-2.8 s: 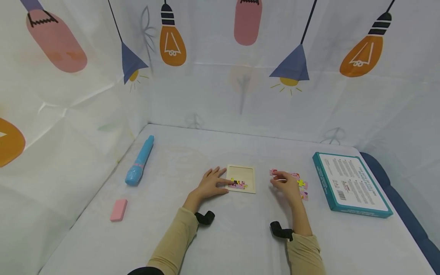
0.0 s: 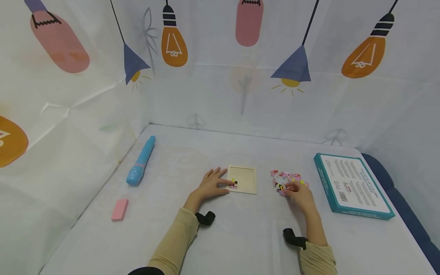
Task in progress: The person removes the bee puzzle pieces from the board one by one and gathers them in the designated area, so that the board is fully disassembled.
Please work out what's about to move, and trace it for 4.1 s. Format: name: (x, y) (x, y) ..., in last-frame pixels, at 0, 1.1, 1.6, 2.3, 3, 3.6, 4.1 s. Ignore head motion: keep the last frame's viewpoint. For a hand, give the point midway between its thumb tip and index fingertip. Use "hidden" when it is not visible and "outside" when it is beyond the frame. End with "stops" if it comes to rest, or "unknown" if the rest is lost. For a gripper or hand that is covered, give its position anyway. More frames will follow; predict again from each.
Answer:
pink puzzle piece with bee stripes: (281, 189) hidden (292, 193) stops
pink puzzle piece with yellow and black patch: (233, 184) (233, 184) (233, 184) (233, 184) (235, 183) (237, 179) (265, 181)
right hand: (288, 191) (281, 177) (255, 175) (235, 184) (234, 186) (237, 179) (268, 182)

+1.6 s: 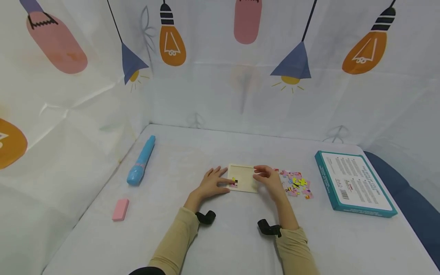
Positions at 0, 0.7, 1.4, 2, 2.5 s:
pink puzzle piece with yellow and black patch: (234, 183) (234, 183) (235, 182) (238, 178) (266, 180)
right hand: (255, 173) (235, 183) (234, 185) (238, 178) (268, 181)

